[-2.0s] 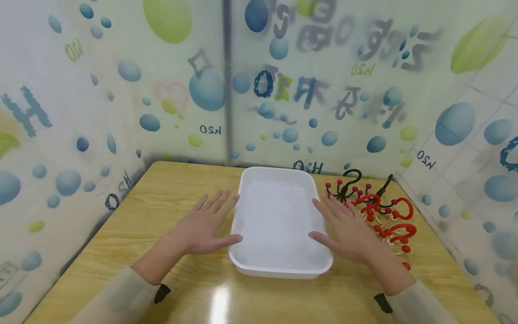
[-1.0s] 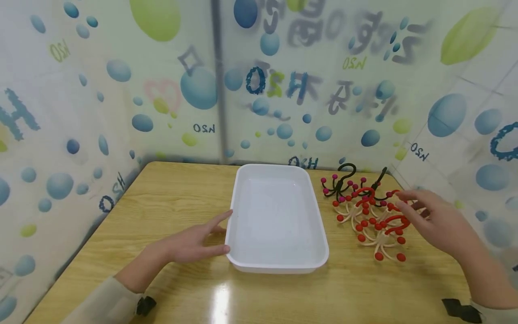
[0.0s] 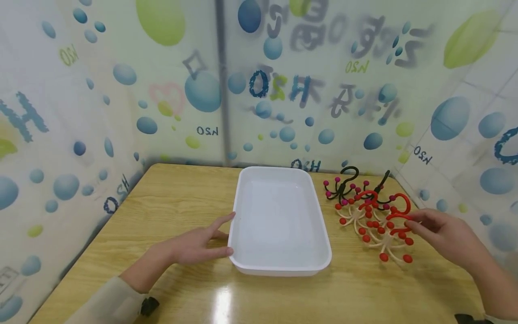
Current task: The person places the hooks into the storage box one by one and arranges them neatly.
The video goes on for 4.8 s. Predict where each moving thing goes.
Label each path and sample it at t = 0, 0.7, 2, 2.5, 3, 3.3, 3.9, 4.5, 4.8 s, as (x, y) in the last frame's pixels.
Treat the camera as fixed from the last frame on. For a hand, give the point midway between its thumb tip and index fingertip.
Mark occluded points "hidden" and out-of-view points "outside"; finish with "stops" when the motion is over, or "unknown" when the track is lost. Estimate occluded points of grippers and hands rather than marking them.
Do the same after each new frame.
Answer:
cream multi-prong hanger with red hook: (387, 238) (372, 231) (272, 192) (260, 188) stops
right hand: (402, 223) (385, 209) (274, 171) (263, 170) (261, 170) (263, 169) (299, 167) (354, 187) (366, 189)

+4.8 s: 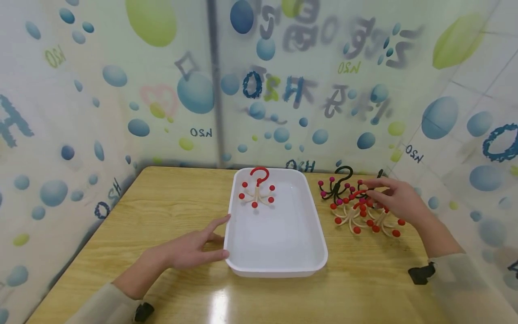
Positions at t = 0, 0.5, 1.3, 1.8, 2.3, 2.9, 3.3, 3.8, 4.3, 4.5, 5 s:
cream multi-prong hanger with red hook: (351, 212) (351, 212) (353, 206) (333, 194) (302, 181) (286, 183) (286, 184) (285, 186) (283, 190) stops
right hand: (360, 188) (361, 195) (357, 188) (337, 172) (305, 160) (287, 164) (288, 165) (288, 167) (286, 170) (285, 171) (289, 173)

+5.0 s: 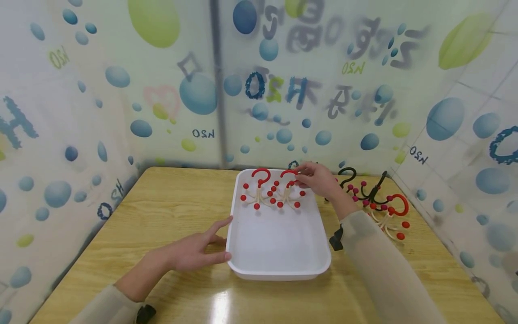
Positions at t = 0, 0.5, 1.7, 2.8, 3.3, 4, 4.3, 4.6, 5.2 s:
cream multi-prong hanger with red hook: (386, 219) (386, 219) (386, 219) (389, 221) (374, 217) (320, 202) (288, 207) (274, 207) (269, 212)
right hand: (291, 174) (292, 174) (393, 187) (400, 204) (384, 197) (326, 180) (296, 185) (279, 186) (269, 193)

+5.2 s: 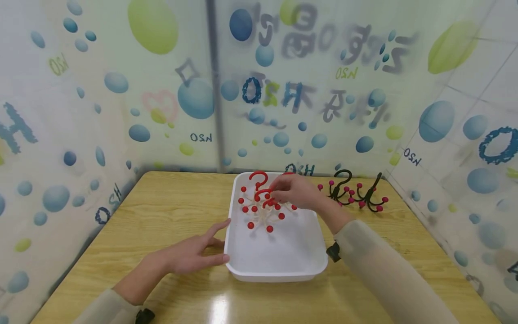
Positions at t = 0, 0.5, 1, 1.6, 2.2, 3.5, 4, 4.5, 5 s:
right hand: (266, 195) (263, 197) (266, 195) (264, 195) (261, 196) (329, 199) (364, 201) (375, 178) (374, 177)

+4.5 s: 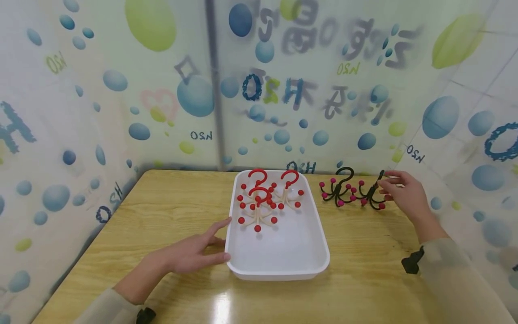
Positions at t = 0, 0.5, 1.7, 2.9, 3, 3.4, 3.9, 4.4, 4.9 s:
black multi-prong hanger with pink tips: (370, 194) (369, 194) (381, 190) (326, 198) (317, 199) (295, 204) (288, 206) (285, 212) (284, 214)
right hand: (378, 176) (377, 175) (394, 176) (339, 181) (329, 182) (304, 187) (294, 192) (291, 196) (291, 197)

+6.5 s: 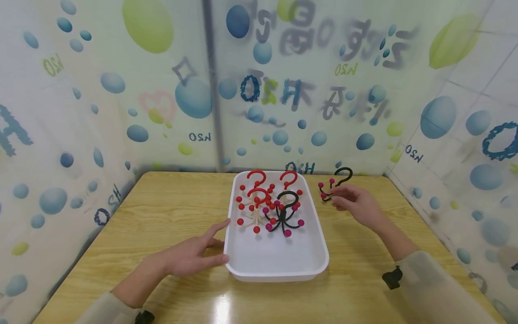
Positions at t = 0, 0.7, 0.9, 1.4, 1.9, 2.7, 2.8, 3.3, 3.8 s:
black multi-prong hanger with pink tips: (335, 187) (335, 187) (335, 187) (334, 188) (335, 191) (328, 214) (322, 218) (282, 231) (265, 237)
right hand: (327, 196) (351, 173) (349, 169) (345, 170) (348, 174) (353, 191) (347, 194) (297, 207) (272, 216)

